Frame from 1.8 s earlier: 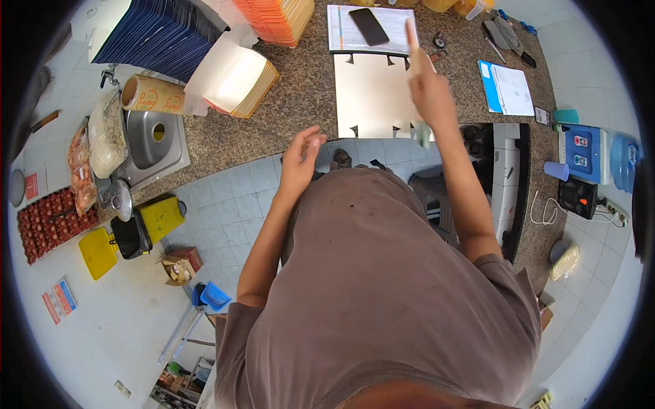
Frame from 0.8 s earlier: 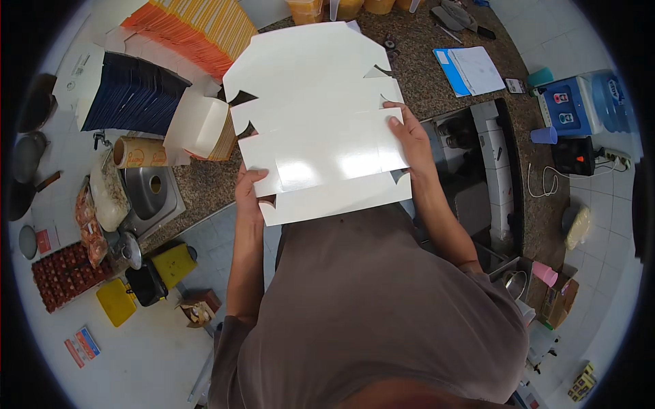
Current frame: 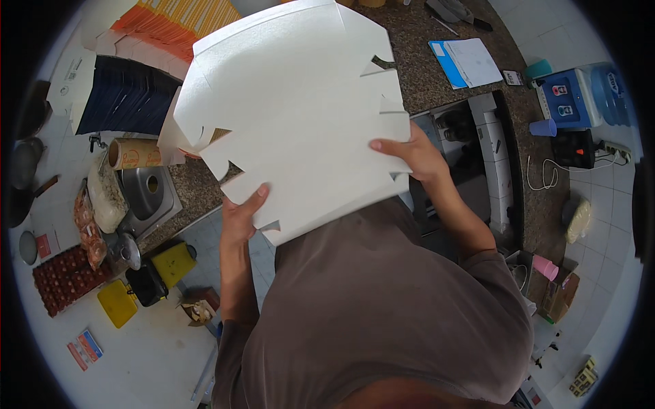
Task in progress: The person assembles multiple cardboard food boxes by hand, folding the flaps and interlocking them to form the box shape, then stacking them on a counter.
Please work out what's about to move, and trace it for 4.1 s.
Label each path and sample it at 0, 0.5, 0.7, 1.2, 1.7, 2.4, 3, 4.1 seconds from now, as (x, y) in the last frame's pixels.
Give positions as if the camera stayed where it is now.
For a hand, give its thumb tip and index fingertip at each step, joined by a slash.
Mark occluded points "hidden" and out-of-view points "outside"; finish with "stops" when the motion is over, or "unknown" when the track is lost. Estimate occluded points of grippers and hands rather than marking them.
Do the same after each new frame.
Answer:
bunch of flat white die-cut box blanks: (297, 123) (293, 101) (295, 109) (295, 113) (281, 119) (279, 136) (292, 124) (307, 127)
left hand: (266, 188)/(261, 166) (264, 147)/(265, 140) (253, 126)/(260, 122) (224, 137)/(259, 128) (286, 170)/(286, 164) (267, 196)/(267, 200) (241, 147)/(234, 139) (264, 178)/(264, 160)
right hand: (372, 139)/(367, 125) (354, 108)/(353, 96) (327, 152)/(322, 139) (358, 100)/(360, 84) (349, 77)/(357, 69) (333, 124)/(338, 110) (343, 147)/(337, 136) (371, 100)/(354, 96)

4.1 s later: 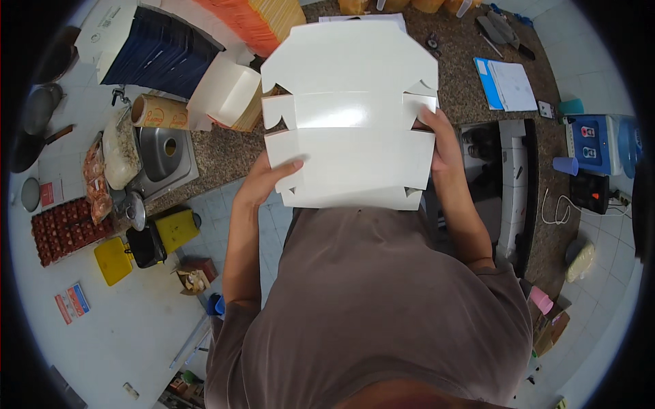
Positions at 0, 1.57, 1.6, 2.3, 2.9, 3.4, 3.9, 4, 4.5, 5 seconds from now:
bunch of flat white die-cut box blanks: (350, 118) (301, 59) (298, 56) (360, 38) (268, 37) (344, 47) (346, 47) (350, 60) (351, 97) (377, 62)
left hand: (297, 160)/(298, 142) (265, 102)/(255, 85) (264, 98)/(253, 82) (302, 103)/(280, 87) (276, 112)/(250, 95) (304, 144)/(288, 123) (298, 198)/(294, 144) (227, 188)/(255, 130) (259, 160)/(256, 118) (278, 99)/(279, 93)
right hand: (421, 106)/(402, 97) (430, 107)/(441, 66) (404, 119)/(418, 86) (424, 102)/(409, 94) (372, 110)/(378, 57) (439, 50)/(414, 44) (417, 101)/(410, 72) (427, 103)/(417, 74) (422, 99)/(424, 78) (437, 66)/(436, 60)

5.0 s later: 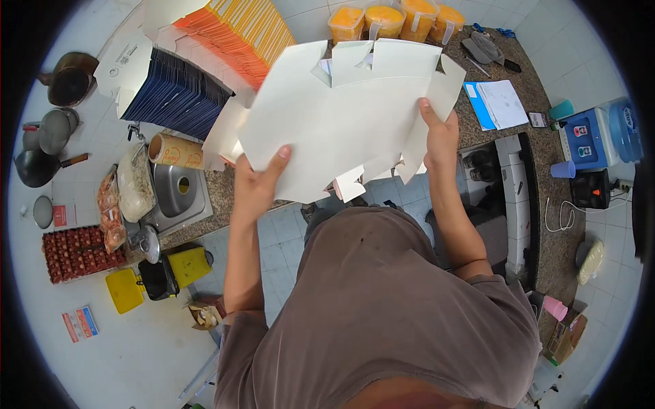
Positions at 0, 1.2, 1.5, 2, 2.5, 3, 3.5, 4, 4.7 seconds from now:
bunch of flat white die-cut box blanks: (348, 121) (333, 140) (352, 101) (375, 133) stops
orange, green and white cardboard food box: hidden hidden hidden (377, 144) (376, 147) (372, 122) (317, 144) (325, 152) (344, 212)
left hand: (285, 144)/(285, 137) (311, 140)/(311, 122) (284, 135)/(296, 131) (336, 137)/(324, 129) (333, 139)/(336, 129) (289, 134)/(279, 127) (338, 142)/(343, 128) (333, 159)/(342, 145) (360, 241)/(366, 218)
right hand: (422, 99)/(421, 93) (349, 174)/(345, 155) (386, 137)/(385, 123) (408, 133)/(422, 114) (411, 127)/(417, 112) (438, 103)/(443, 87) (395, 162)/(388, 136) (364, 168)/(358, 149) (370, 233)/(359, 221)

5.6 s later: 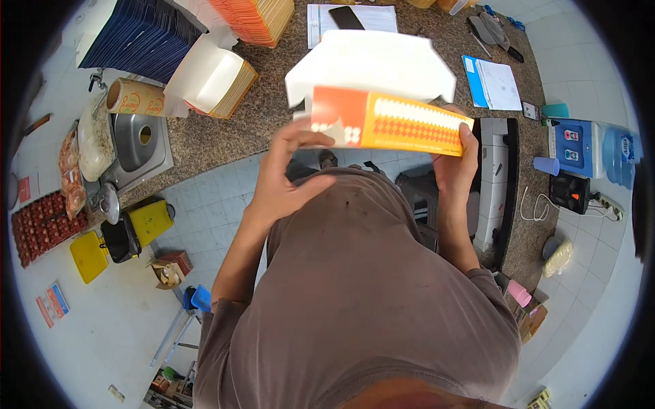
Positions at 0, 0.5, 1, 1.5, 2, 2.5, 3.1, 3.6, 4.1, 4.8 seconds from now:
orange, green and white cardboard food box: (374, 100) (346, 146) (325, 177) (318, 130) (266, 109) (235, 90) (288, 64) (232, 71) (232, 73) (203, 76)
left hand: (330, 160)/(325, 128) (325, 182)/(331, 179) (328, 188)/(337, 192) (286, 125)/(307, 109) (255, 114)/(280, 96) (239, 118)/(257, 117) (206, 130)/(210, 117) (216, 121)/(218, 113) (216, 121)/(220, 112) (81, 199)/(82, 200)
right hand: (465, 126)/(444, 107) (393, 165)/(386, 160) (350, 160)/(350, 148) (333, 185)/(333, 154) (291, 128)/(294, 72) (249, 117)/(261, 99) (244, 110)/(247, 106) (208, 108)/(215, 97) (206, 105)/(212, 99) (237, 95)/(242, 88)

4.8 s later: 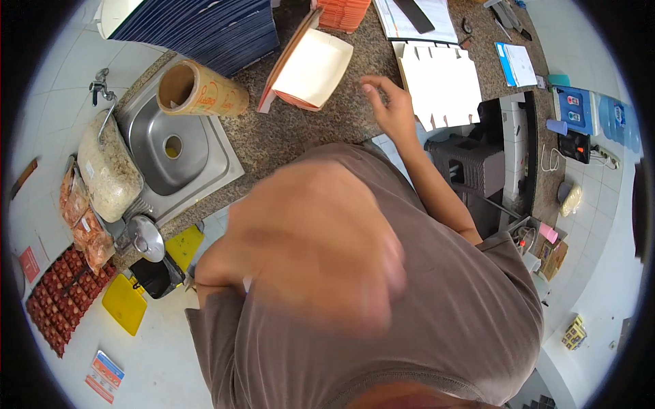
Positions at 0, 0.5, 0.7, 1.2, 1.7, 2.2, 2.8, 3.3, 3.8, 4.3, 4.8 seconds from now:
orange, green and white cardboard food box: (438, 84) (438, 84) (438, 84) (438, 84) (433, 84) (440, 85) (503, 73) (485, 86) (485, 88) (473, 145) (477, 151)
left hand: (351, 274)/(353, 274) (547, 350)/(527, 339) (592, 290)/(569, 287) (614, 195)/(604, 183) (404, 105)/(380, 85) (416, 99)/(405, 82) (420, 82)/(408, 72) (477, 82)/(476, 71) (488, 101)/(486, 91) (477, 162)/(477, 159) (476, 170)/(476, 153)
right hand: (364, 87)/(364, 79) (421, 102)/(420, 97) (454, 97)/(453, 92) (447, 81)/(460, 75) (446, 82)/(459, 72) (452, 78)/(465, 68) (522, 86)/(523, 73) (504, 111)/(510, 94) (484, 114)/(495, 92) (482, 154)/(476, 145) (486, 154)/(483, 147)

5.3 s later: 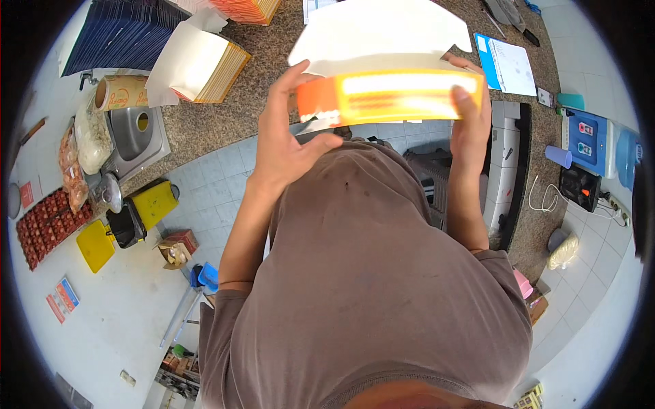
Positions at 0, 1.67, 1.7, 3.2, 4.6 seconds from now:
orange, green and white cardboard food box: (384, 72) (329, 82) (329, 82) (218, 76) (211, 51)
left hand: (350, 136)/(309, 64) (307, 82)/(325, 69) (304, 77)/(322, 63) (237, 123)/(252, 113) (206, 103)/(208, 94)
right hand: (449, 88)/(453, 63) (346, 132)/(345, 104) (342, 135)/(340, 106) (240, 116)/(264, 77) (192, 90)/(197, 84)

